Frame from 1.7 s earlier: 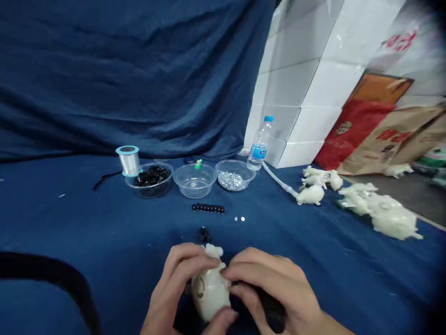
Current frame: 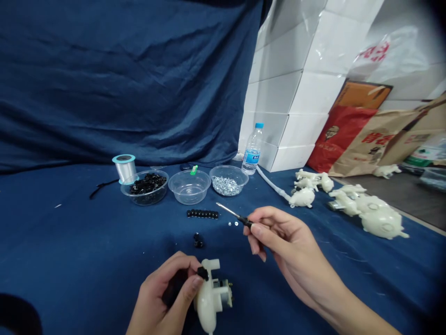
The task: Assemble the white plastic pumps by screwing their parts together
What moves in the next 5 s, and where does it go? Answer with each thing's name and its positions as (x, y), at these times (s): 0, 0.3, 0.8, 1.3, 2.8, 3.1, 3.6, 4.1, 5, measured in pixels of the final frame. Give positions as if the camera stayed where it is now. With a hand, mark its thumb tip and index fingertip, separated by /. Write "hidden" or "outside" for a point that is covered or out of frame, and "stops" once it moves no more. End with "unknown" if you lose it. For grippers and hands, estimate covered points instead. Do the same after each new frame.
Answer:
white plastic pump: (211, 296) (207, 289) (206, 290) (207, 289) (205, 294) (204, 310) (199, 307) (190, 302) (192, 297)
black-handled screwdriver: (246, 221) (235, 244) (237, 252) (235, 254) (235, 273) (234, 296) (229, 299) (224, 296) (224, 297)
small black rubber mount: (202, 273) (198, 260) (198, 261) (195, 260) (197, 280) (198, 316) (192, 318) (180, 316) (180, 312)
left hand: (201, 267)/(202, 277) (198, 256)/(199, 256) (196, 256)/(197, 254) (202, 262)/(206, 257) (198, 280)/(216, 264) (230, 328)/(229, 302) (223, 334)/(216, 283) (207, 305)/(217, 287) (208, 296)/(212, 280)
right hand: (248, 223)/(247, 219) (237, 242)/(225, 243) (242, 254)/(229, 254) (241, 262)/(228, 259) (234, 277)/(227, 272) (234, 297)/(229, 304) (229, 300)/(225, 306) (227, 294)/(221, 307) (227, 293)/(222, 306)

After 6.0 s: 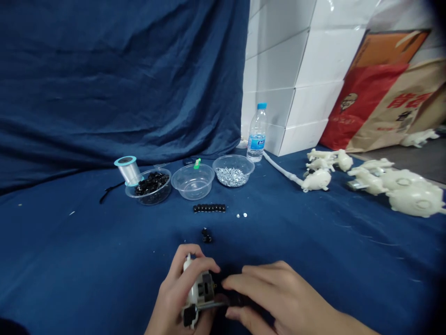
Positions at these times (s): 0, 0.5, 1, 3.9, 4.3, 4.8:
black-handled screwdriver: (231, 301) (233, 300) (234, 299) hidden (236, 301) (236, 290)
small black rubber mount: (190, 315) (189, 308) (196, 305) (205, 318) (204, 316) (207, 306)
left hand: (205, 292)/(220, 273) (208, 289)/(216, 270) (210, 289)/(219, 271) (197, 274)/(208, 254) (217, 312)/(209, 257) (205, 294)/(203, 263)

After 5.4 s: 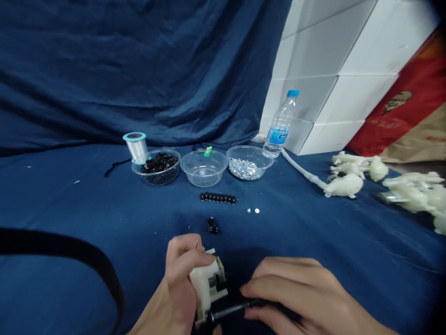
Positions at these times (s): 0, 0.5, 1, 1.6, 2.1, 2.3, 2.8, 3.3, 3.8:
black-handled screwdriver: (251, 303) (250, 300) (249, 297) (251, 289) (250, 288) (248, 291) (251, 295) (249, 295) (250, 298)
right hand: (252, 298)/(241, 301) (251, 296)/(241, 304) (258, 283)/(242, 291) (250, 285)/(233, 277) (253, 279)/(241, 288) (252, 287)/(244, 305) (263, 283)/(257, 296) (253, 289)/(249, 297) (251, 297)/(246, 301)

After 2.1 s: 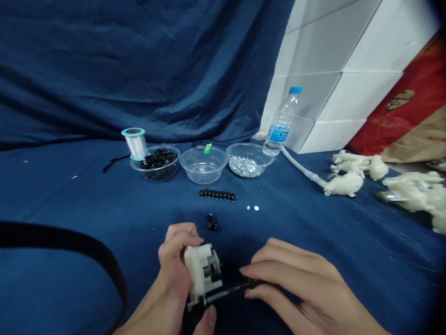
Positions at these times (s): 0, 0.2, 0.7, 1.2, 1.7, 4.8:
black-handled screwdriver: (249, 284) (247, 287) (250, 291) (248, 291) (249, 294) hidden
left hand: (187, 233)/(192, 250) (188, 235)/(191, 249) (189, 237)/(191, 251) (187, 233)/(189, 251) (190, 242)/(193, 255) unknown
right hand: (252, 276)/(240, 284) (251, 284)/(243, 301) (262, 279)/(256, 292) (252, 285)/(248, 293) (250, 293)/(245, 297) unknown

